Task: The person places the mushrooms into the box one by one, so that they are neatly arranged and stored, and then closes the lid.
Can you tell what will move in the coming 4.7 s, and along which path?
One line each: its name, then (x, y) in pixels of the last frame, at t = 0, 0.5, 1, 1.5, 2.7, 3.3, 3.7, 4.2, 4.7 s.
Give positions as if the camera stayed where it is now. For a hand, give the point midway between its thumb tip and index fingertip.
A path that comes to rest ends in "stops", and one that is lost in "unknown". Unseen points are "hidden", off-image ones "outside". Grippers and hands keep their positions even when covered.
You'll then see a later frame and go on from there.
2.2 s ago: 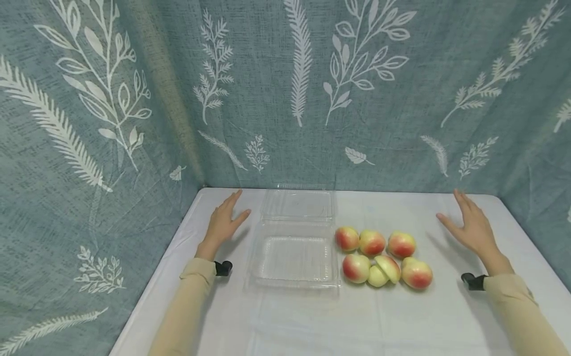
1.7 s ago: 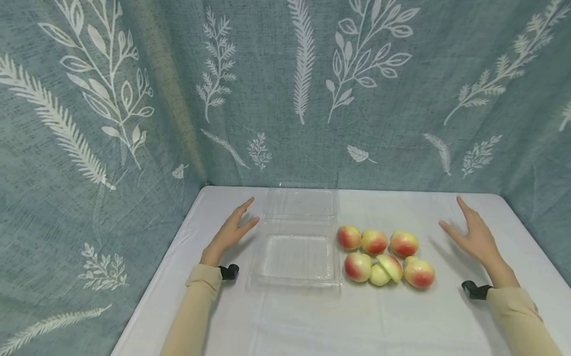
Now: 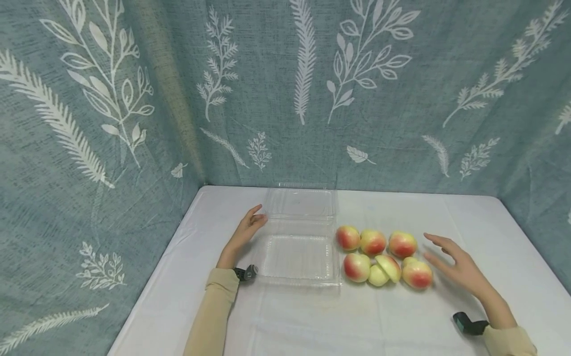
red and yellow mushroom: (417, 274) (417, 274) (417, 274) (416, 275) (421, 267) (406, 256) (392, 251) (373, 250) (357, 251)
right hand: (409, 243) (406, 254) (400, 263) (399, 270) (405, 264) (390, 253) (378, 250) (360, 247) (344, 249)

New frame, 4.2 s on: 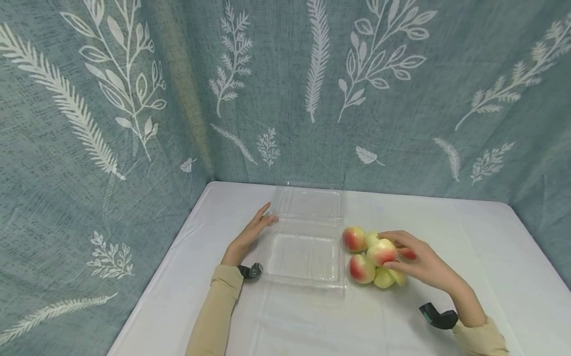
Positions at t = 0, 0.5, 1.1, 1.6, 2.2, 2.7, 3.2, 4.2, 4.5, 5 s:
red and yellow mushroom: (381, 251) (364, 251) (345, 252) (335, 257) (330, 264) stops
right hand: (368, 247) (352, 249) (332, 249) (322, 255) (316, 263) (315, 265) (314, 265) (316, 265) (316, 264) (326, 255)

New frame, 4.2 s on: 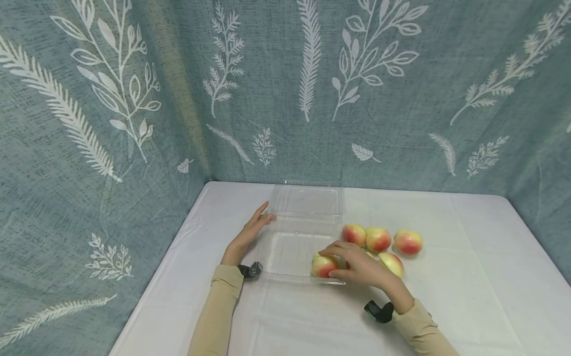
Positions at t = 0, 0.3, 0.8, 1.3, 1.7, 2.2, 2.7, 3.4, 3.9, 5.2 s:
red and yellow mushroom: (409, 242) (409, 242) (409, 242) (409, 242) (409, 242) (409, 242) (409, 242) (408, 242) (409, 241) (403, 229)
right hand: (312, 262) (312, 262) (322, 252) (335, 244) (352, 237) (369, 230) (382, 229) (389, 237) (391, 238) (386, 228)

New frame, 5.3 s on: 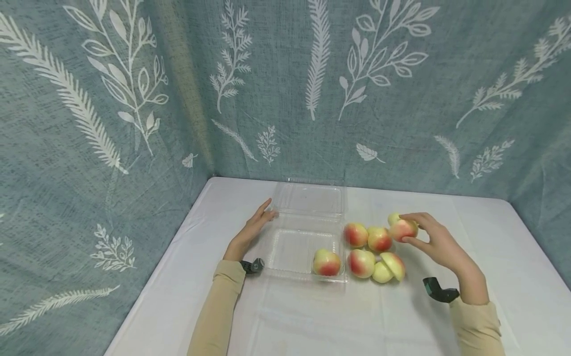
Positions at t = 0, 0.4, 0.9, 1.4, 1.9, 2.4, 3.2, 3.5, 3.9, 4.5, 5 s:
red and yellow mushroom: (403, 228) (393, 226) (373, 226) (356, 228) (344, 231) (336, 233) (331, 234) (329, 235) stops
right hand: (387, 227) (378, 227) (360, 226) (344, 227) (330, 230) (322, 232) (316, 233) (315, 234) stops

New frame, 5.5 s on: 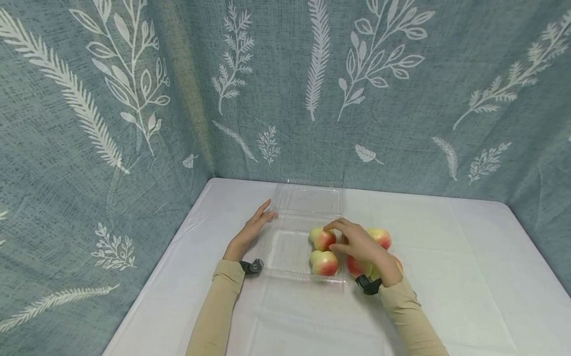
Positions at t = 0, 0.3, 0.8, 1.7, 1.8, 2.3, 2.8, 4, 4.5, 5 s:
red and yellow mushroom: (379, 239) (379, 239) (379, 239) (379, 239) (379, 239) (379, 239) (378, 241) (382, 234) (380, 231) (369, 227)
right hand: (314, 237) (317, 236) (326, 234) (345, 232) (347, 232) (354, 232) (359, 235) (364, 232) (363, 229) (353, 226)

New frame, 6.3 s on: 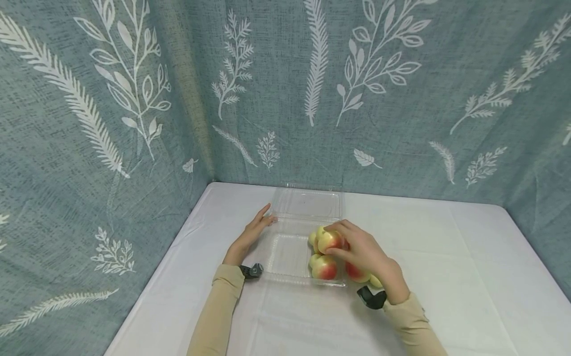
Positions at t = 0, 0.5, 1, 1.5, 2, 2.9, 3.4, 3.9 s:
red and yellow mushroom: (330, 240) (320, 243) (309, 248) (305, 255) (302, 261) stops
right hand: (313, 240) (303, 243) (294, 246) (289, 252) (286, 259) (285, 261) (287, 260) (293, 255)

